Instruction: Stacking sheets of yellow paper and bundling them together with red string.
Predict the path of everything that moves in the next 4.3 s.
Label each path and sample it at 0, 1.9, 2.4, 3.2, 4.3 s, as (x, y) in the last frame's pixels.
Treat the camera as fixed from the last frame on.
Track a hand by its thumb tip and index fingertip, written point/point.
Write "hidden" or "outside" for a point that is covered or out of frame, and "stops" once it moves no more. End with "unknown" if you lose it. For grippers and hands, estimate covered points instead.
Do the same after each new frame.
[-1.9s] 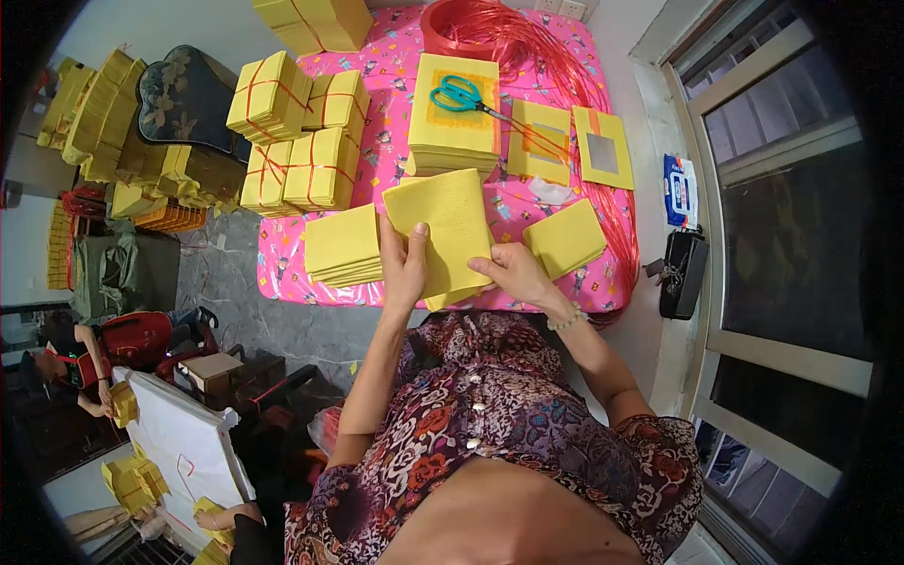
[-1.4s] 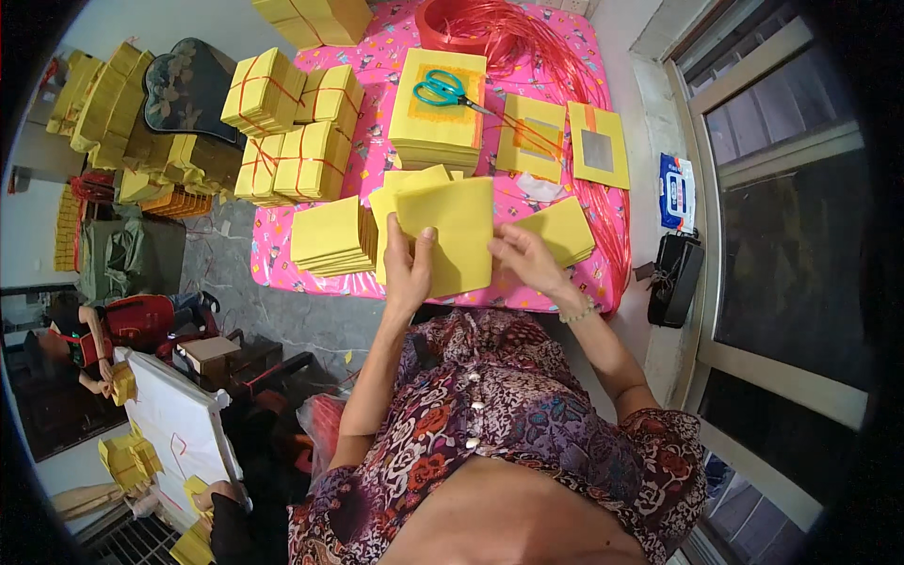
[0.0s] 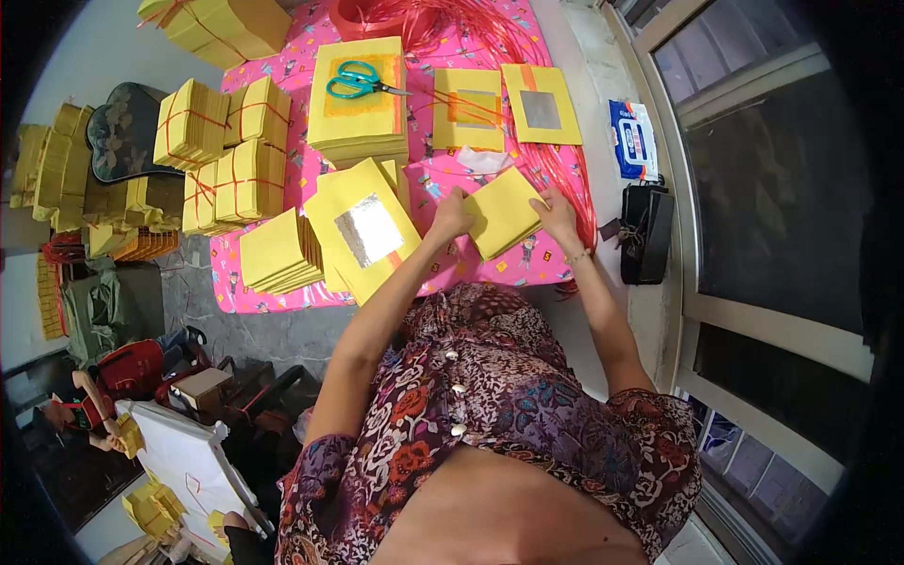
left hand: (471, 216)/(462, 195) (402, 290)/(390, 261) stops
right hand: (532, 201)/(540, 198) (450, 251)/(440, 220) (438, 263)/(418, 247) (424, 253)/(426, 246) (417, 248)/(425, 244)

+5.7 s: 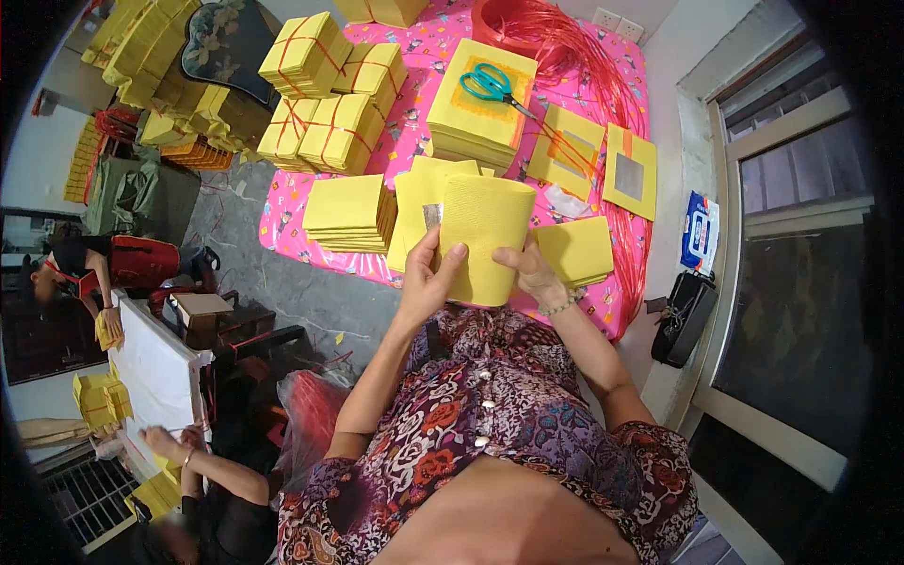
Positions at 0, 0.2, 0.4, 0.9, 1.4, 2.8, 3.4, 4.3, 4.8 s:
bunch of yellow paper sheets: (484, 237) (490, 237) (489, 236) (467, 230) (467, 233) (471, 234) (473, 224) (476, 222) (484, 235)
left hand: (466, 249)/(468, 231) (460, 240)/(452, 218) (462, 241)/(450, 216) (450, 242)/(442, 223) (448, 238)/(444, 220) (453, 244)/(444, 231) (463, 219)/(458, 205) (464, 228)/(453, 198) (468, 241)/(453, 203)
right hand: (494, 254)/(482, 213) (494, 253)/(490, 209) (486, 256)/(489, 210) (469, 248)/(481, 211) (468, 253)/(477, 219) (475, 248)/(479, 232) (486, 206)/(477, 207) (491, 222)/(491, 203) (514, 202)/(505, 193)

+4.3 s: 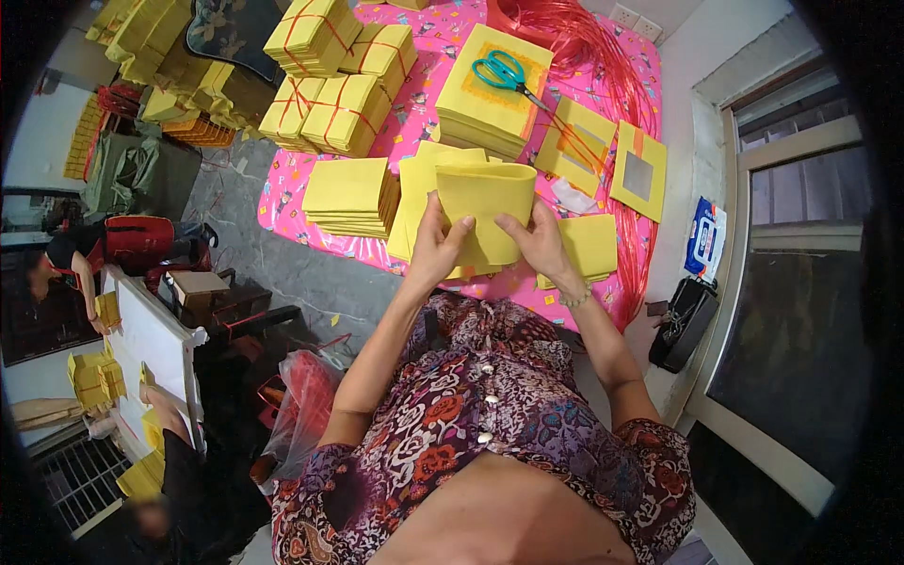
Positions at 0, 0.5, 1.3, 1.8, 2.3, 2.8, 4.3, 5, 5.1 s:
bunch of yellow paper sheets: (484, 212) (494, 226) (489, 232) (487, 221) (486, 210) (519, 245) (582, 253) (586, 248) (587, 246)
left hand: (472, 217)/(462, 185) (476, 231)/(462, 191) (471, 231)/(459, 194) (466, 224)/(454, 189) (467, 214)/(456, 188) (490, 237)/(487, 208) (554, 240)/(556, 220) (551, 235)/(559, 214) (553, 235)/(563, 214)
right hand: (500, 213)/(501, 193) (526, 194)/(517, 184) (509, 216)/(502, 218) (501, 236)/(496, 237) (507, 254)/(499, 249) (547, 226)/(538, 221) (600, 261)/(602, 265) (604, 253)/(606, 255) (607, 252)/(611, 253)

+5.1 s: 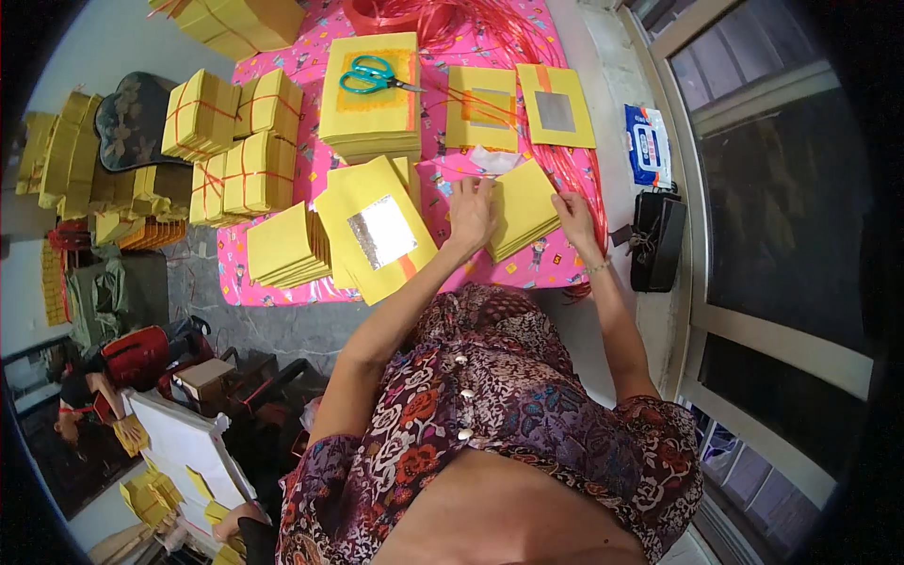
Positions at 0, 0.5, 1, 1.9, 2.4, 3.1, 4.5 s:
left hand: (489, 206)/(489, 182) (438, 246)/(438, 228) (410, 288)/(402, 264) (404, 284)/(401, 272) unknown
right hand: (553, 198)/(559, 196) (519, 197)/(524, 182) (440, 270)/(421, 246) (442, 262)/(440, 253) (433, 251)/(439, 245) (433, 251)/(440, 246) (383, 247)/(373, 202)

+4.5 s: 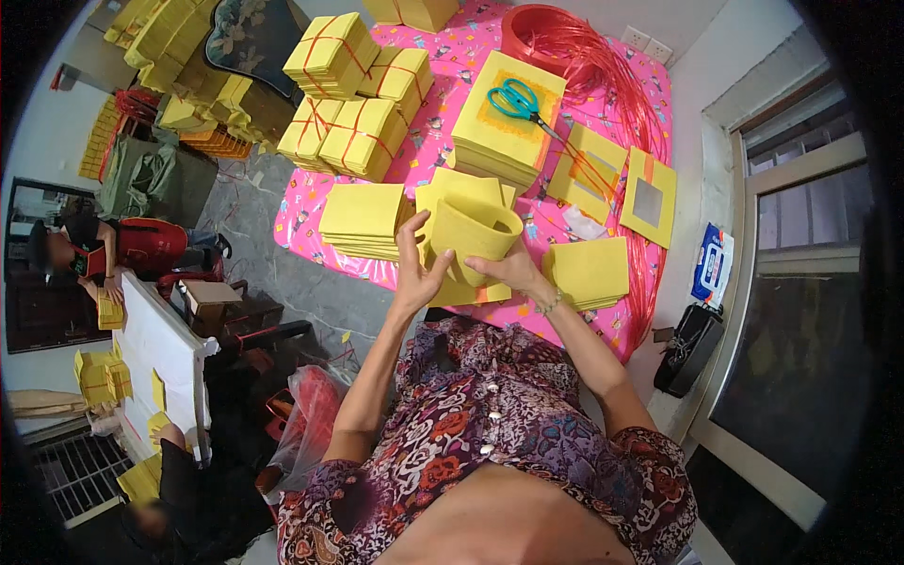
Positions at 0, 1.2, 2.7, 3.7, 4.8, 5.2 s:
bunch of yellow paper sheets: (473, 239) (485, 248) (509, 246) (553, 234) (592, 273) (594, 280)
left hand: (448, 251)/(430, 221) (471, 255)/(465, 230) (494, 237)/(488, 208) (530, 219)/(528, 196) (564, 260)/(566, 236) (565, 270)/(573, 246)
right hand: (470, 260)/(475, 215) (493, 254)/(496, 229) (526, 229)/(517, 229) (554, 274)/(549, 275) (590, 287)/(582, 295) (582, 294)/(578, 305)

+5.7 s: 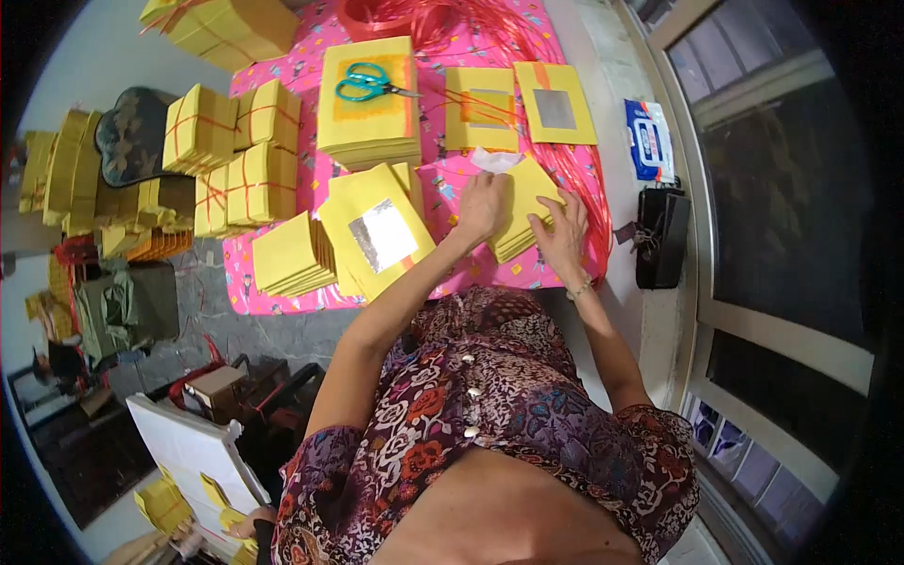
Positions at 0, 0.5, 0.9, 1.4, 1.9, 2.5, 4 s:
bunch of yellow paper sheets: (524, 202) (498, 205) stops
left hand: (499, 201)/(504, 177) (436, 241)/(435, 217) (417, 292)/(407, 265) (409, 284)/(408, 276) unknown
right hand: (533, 219)/(546, 200) (524, 208)/(528, 194) (447, 272)/(427, 249) (443, 264)/(445, 257) (439, 258)/(445, 253) (420, 235)/(421, 206) (401, 239)/(400, 206)

